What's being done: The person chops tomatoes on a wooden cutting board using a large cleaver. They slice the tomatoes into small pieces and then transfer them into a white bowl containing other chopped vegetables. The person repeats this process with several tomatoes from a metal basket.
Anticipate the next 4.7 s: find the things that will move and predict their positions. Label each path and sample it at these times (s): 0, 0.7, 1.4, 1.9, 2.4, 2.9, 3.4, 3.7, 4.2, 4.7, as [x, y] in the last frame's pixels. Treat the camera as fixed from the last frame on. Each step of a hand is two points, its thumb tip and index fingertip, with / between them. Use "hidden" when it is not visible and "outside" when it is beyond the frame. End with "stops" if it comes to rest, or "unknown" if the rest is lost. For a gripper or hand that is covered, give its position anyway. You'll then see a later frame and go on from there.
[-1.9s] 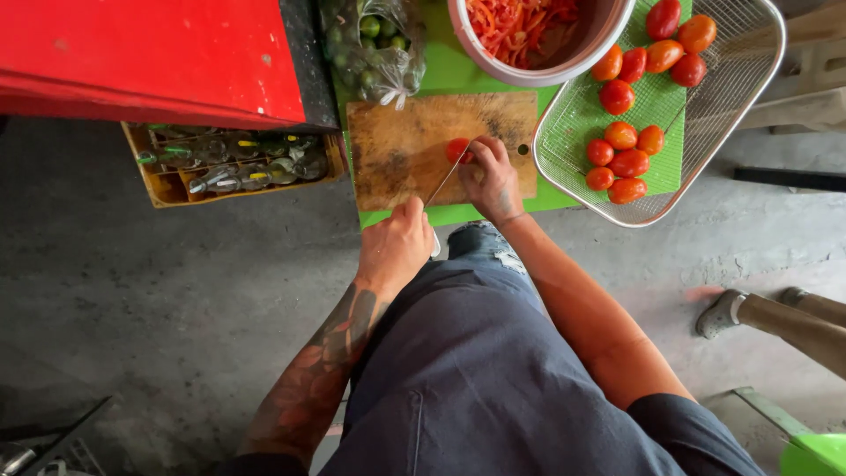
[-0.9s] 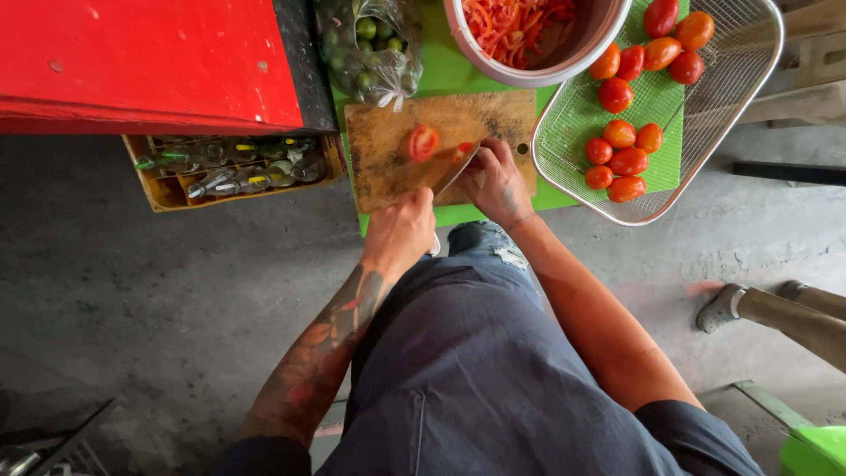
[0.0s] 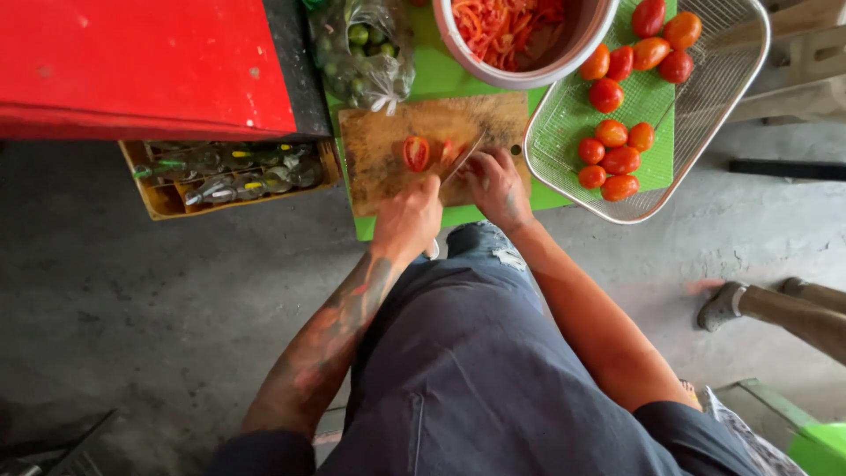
steel cleaver: [461, 160] [472, 152] [476, 156] [450, 149] [378, 155] [386, 155] [464, 156] [423, 160] [450, 166] [462, 147]
red tomato: [453, 155] [453, 153] [458, 150] [446, 148] [449, 136] [448, 138] [488, 182] [462, 156] [449, 151] [442, 144]
left hand: [434, 201]/[432, 193] [445, 191]/[442, 183] [449, 192]/[448, 181] [434, 188]/[427, 182] [372, 196]/[362, 200] [381, 197]/[370, 198] [446, 189]/[439, 183] [410, 193]/[405, 189] [423, 206]/[425, 196] [435, 187]/[434, 176]
right hand: [467, 174]/[471, 154] [459, 172]/[469, 153] [470, 169]/[475, 159] [471, 169]/[475, 147] [408, 158]/[411, 142] [412, 162]/[414, 141] [493, 179]/[507, 171] [463, 159]/[488, 149] [458, 170]/[463, 156] [457, 170]/[460, 155]

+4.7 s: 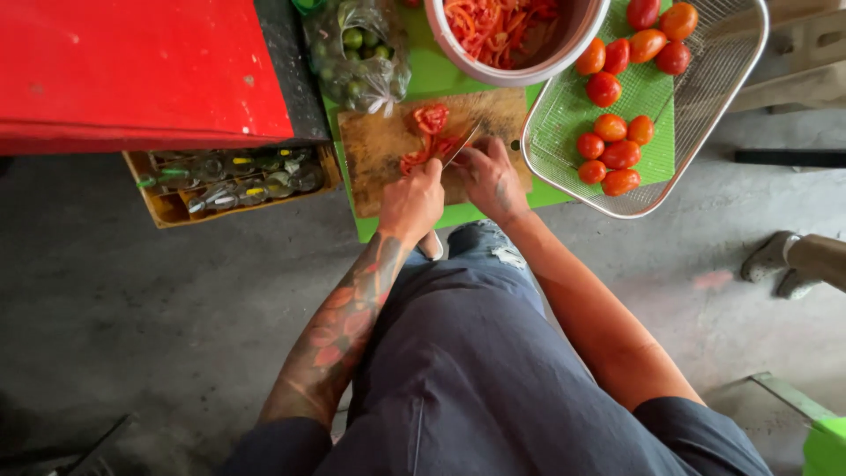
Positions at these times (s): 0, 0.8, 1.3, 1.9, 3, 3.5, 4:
steel cleaver: [461, 145] [467, 162] [449, 159] [446, 157] [338, 196] outside outside
wooden cutting board: [434, 149] [434, 149] [434, 149] [434, 149] [443, 217] [672, 35] [711, 30]
red tomato: [442, 143] [445, 144] [445, 140] [441, 136] [436, 193] [659, 15] [511, 55]
left hand: [435, 187]/[434, 176] [440, 203]/[438, 193] [421, 193]/[418, 184] [425, 194]/[419, 183] [332, 237]/[331, 235] [588, 70]/[580, 46] outside
right hand: [457, 169]/[460, 153] [469, 173]/[471, 159] [464, 161]/[471, 147] [472, 165]/[480, 151] [519, 246]/[528, 208] [718, 93]/[771, 60] [764, 92]/[818, 77]

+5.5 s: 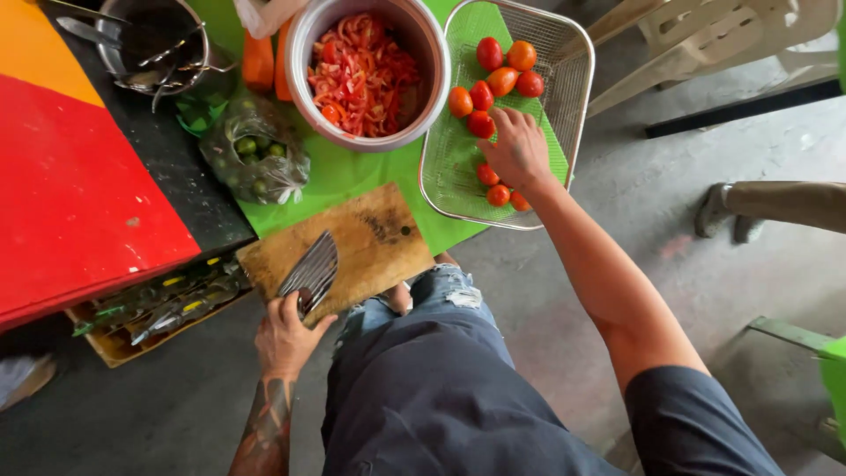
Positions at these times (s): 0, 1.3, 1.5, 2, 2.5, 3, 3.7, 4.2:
steel cleaver: [309, 271] [337, 249] [337, 249] [341, 228] [347, 223] [354, 228] [364, 237] [353, 224]
wooden cutting board: [337, 255] [336, 231] stops
round red tomato: [482, 124] [346, 222] [347, 220] [357, 221] [315, 251] [345, 223] [351, 222] [345, 227]
left hand: [335, 319]/[296, 290] [332, 285]/[322, 290] [331, 291]/[323, 295] [336, 267]/[327, 265] [342, 265]/[336, 258] [344, 273]/[341, 265] [351, 279]/[347, 273] [341, 266]/[339, 255]
right hand: [480, 144]/[490, 111] [355, 235]/[354, 211] [355, 234]/[354, 210] [368, 230]/[363, 216] [367, 235]/[367, 223] [363, 233]/[365, 218] [378, 235]/[375, 225] [367, 229]/[359, 214]

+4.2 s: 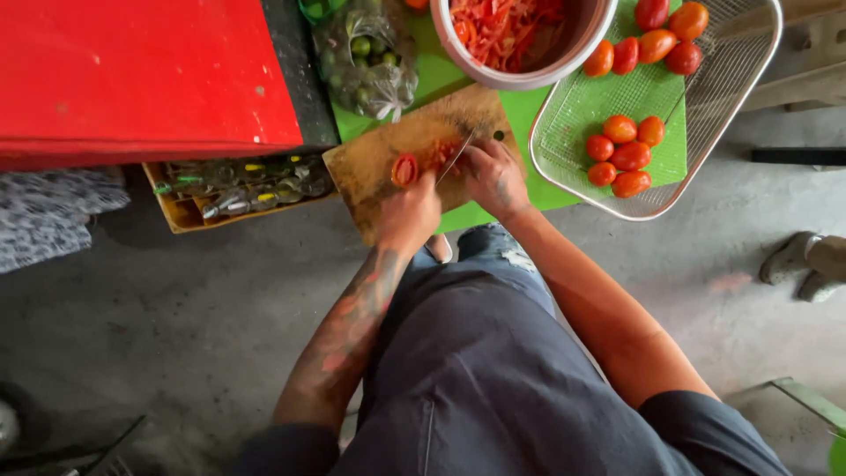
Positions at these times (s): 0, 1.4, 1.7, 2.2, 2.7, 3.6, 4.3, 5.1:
steel cleaver: [455, 157] [430, 169] [430, 184] [445, 162] [447, 166] [442, 172] [374, 189] [394, 134]
wooden cutting board: [423, 164] [423, 164] [423, 164] [423, 164] [423, 164] [423, 164] [419, 164] [517, 169]
round red tomato: [447, 157] [460, 155] [442, 157] [425, 151] [425, 153] [431, 153] [434, 157] [533, 158]
left hand: [431, 197]/[430, 186] [418, 214]/[414, 210] [414, 219]/[406, 221] [426, 209]/[421, 201] [426, 209]/[422, 198] [415, 209]/[412, 198] [365, 224]/[355, 212] [377, 181]/[368, 156]
right hand: [462, 167]/[460, 150] [451, 168]/[469, 145] [452, 182]/[453, 152] [451, 179]/[452, 161] [451, 179]/[452, 165] [462, 177]/[459, 161] [491, 180]/[511, 145] [625, 225]/[619, 214]

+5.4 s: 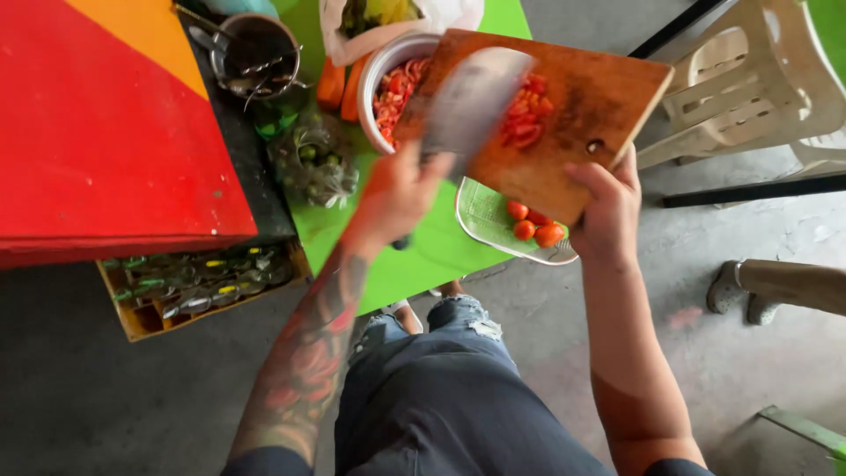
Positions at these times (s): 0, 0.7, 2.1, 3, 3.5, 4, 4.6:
steel cleaver: [476, 106] [382, 99] [350, 268] [337, 247] [370, 245] [389, 209] [379, 245]
wooden cutting board: [531, 122] [589, 124] [372, 251] [371, 241] stops
round red tomato: [525, 112] [414, 118] hidden hidden hidden hidden hidden
oval red tomato: [539, 216] [539, 216] [543, 212] [391, 217] [389, 225] [385, 223] [393, 231]
left hand: [451, 164]/[436, 170] [372, 126]/[365, 128] [361, 313]/[333, 285] [348, 286]/[335, 283] [362, 281]/[351, 283] [378, 249]/[373, 240] [363, 285]/[358, 281]
right hand: [569, 169]/[602, 129] [621, 184]/[651, 166] [540, 229]/[531, 211] [384, 234]/[382, 202] [386, 236]/[391, 217] [386, 234]/[389, 218] [393, 244]/[392, 227]

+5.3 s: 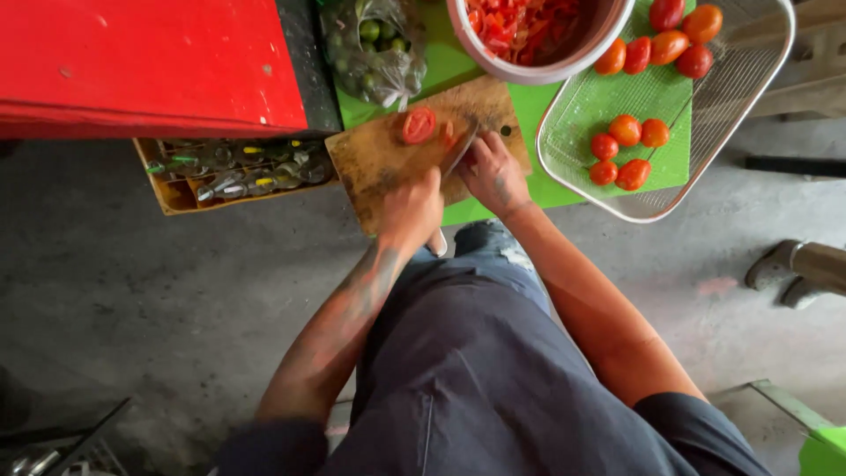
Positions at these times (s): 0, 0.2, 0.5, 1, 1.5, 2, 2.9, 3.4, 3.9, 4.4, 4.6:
steel cleaver: [459, 149] [463, 151] [475, 142] [473, 154] [478, 148] [443, 154] [363, 182] [451, 158] [442, 179] [452, 160] [456, 154]
oval red tomato: [448, 134] [451, 134] [454, 137] [458, 141] [462, 143] [451, 140] [404, 131] [490, 150] [448, 156] [443, 148] [431, 142]
left hand: [435, 196]/[430, 187] [437, 194]/[431, 185] [444, 185]/[441, 178] [445, 192]/[444, 183] [452, 196]/[449, 184] [420, 191]/[414, 185] [362, 224]/[353, 227] [435, 197]/[427, 195] [421, 222]/[414, 220] [427, 206]/[423, 195] [434, 201]/[431, 190]
right hand: [459, 164]/[466, 145] [459, 161]/[470, 141] [462, 167]/[471, 147] [467, 168]/[474, 145] [473, 163]/[474, 149] [464, 152]/[468, 135] [409, 145]/[404, 118] [474, 162]/[493, 141] [457, 176]/[464, 145] [454, 175]/[464, 151] [454, 173]/[465, 154]

